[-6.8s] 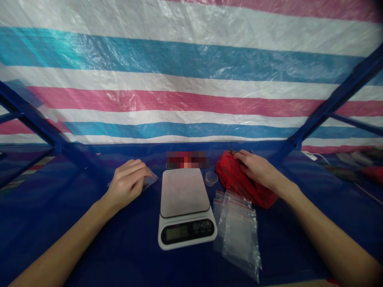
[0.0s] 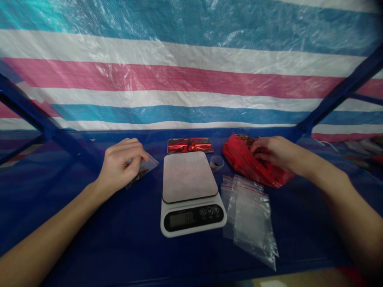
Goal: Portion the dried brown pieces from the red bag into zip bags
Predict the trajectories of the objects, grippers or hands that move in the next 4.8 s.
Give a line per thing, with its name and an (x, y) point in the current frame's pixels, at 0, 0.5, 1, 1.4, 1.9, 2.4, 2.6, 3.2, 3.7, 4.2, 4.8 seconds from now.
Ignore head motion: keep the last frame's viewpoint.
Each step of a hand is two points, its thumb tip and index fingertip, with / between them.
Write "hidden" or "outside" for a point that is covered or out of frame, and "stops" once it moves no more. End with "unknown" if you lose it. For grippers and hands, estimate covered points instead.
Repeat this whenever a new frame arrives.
right hand: (257, 152)/(250, 157) (250, 140)/(243, 142) (221, 159)/(215, 162) (216, 156)/(211, 159) (225, 168)/(224, 167) (238, 145)/(230, 145) (255, 155)/(248, 150) (230, 172)/(229, 174) (229, 155)/(227, 155) (256, 155)/(249, 153) (269, 145)/(257, 146)

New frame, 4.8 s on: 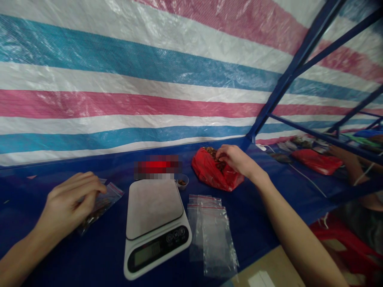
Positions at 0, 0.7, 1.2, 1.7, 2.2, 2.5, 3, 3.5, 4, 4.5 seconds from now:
red plastic bag of dried brown pieces: (216, 169) (216, 169) (216, 169) (219, 168) (224, 169) (222, 169) (220, 169) (221, 168) (229, 170) (228, 175)
left hand: (98, 186)/(104, 196) (98, 185)/(106, 195) (99, 186)/(106, 195) (178, 147)/(183, 147) (212, 145)/(208, 143) (209, 148)/(204, 148) (208, 145)/(204, 145) (210, 143)/(206, 144) (208, 149)/(209, 151) (207, 168)/(212, 170)
right hand: (225, 157)/(217, 159) (185, 179)/(177, 181) (223, 140)/(218, 139) (214, 153)/(198, 146) (212, 152)/(206, 152) (212, 156)/(208, 154) (221, 151)/(224, 152) (225, 150)/(225, 149) (236, 153)/(234, 152) (213, 151)/(211, 145)

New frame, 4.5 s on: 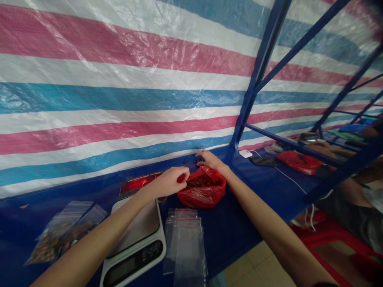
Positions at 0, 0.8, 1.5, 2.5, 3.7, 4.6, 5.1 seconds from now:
left hand: (184, 183)/(187, 184) (179, 173)/(182, 173) (175, 179)/(178, 180) (174, 175)/(176, 174) (133, 177)/(137, 178) (89, 193)/(95, 194) (91, 194)/(96, 198)
right hand: (197, 163)/(195, 157) (196, 159)/(196, 157) (195, 162)/(194, 160) (190, 172)/(190, 174) (186, 160)/(187, 157) (178, 161)/(180, 162) (184, 163)/(187, 163)

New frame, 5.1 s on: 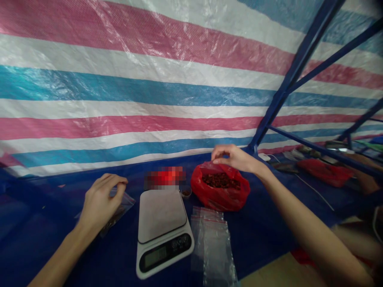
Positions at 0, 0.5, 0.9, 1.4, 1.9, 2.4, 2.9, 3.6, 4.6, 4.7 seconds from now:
left hand: (124, 181)/(127, 185) (126, 184)/(131, 188) (124, 184)/(129, 189) (130, 188)/(135, 193) (136, 191)/(139, 196) (134, 192)/(140, 196) (136, 191)/(141, 194) (134, 190)/(138, 193) stops
right hand: (211, 161)/(212, 161) (211, 179)/(213, 182) (211, 174)/(213, 176) (202, 175)/(205, 174) (184, 183)/(183, 184) (187, 186)/(187, 190) (182, 194)/(180, 191) (183, 187)/(183, 191) (218, 182)/(216, 184) (217, 178)/(217, 182)

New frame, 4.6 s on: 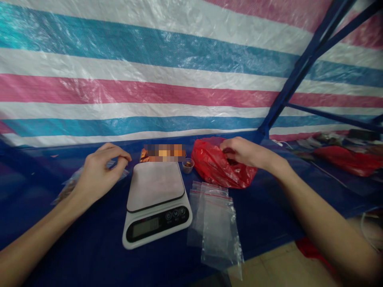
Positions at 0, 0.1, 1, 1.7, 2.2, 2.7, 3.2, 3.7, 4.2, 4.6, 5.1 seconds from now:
right hand: (223, 160)/(221, 162) (223, 155)/(222, 159) (222, 142)/(223, 141) (184, 167)/(181, 168) (219, 147)/(215, 152) unknown

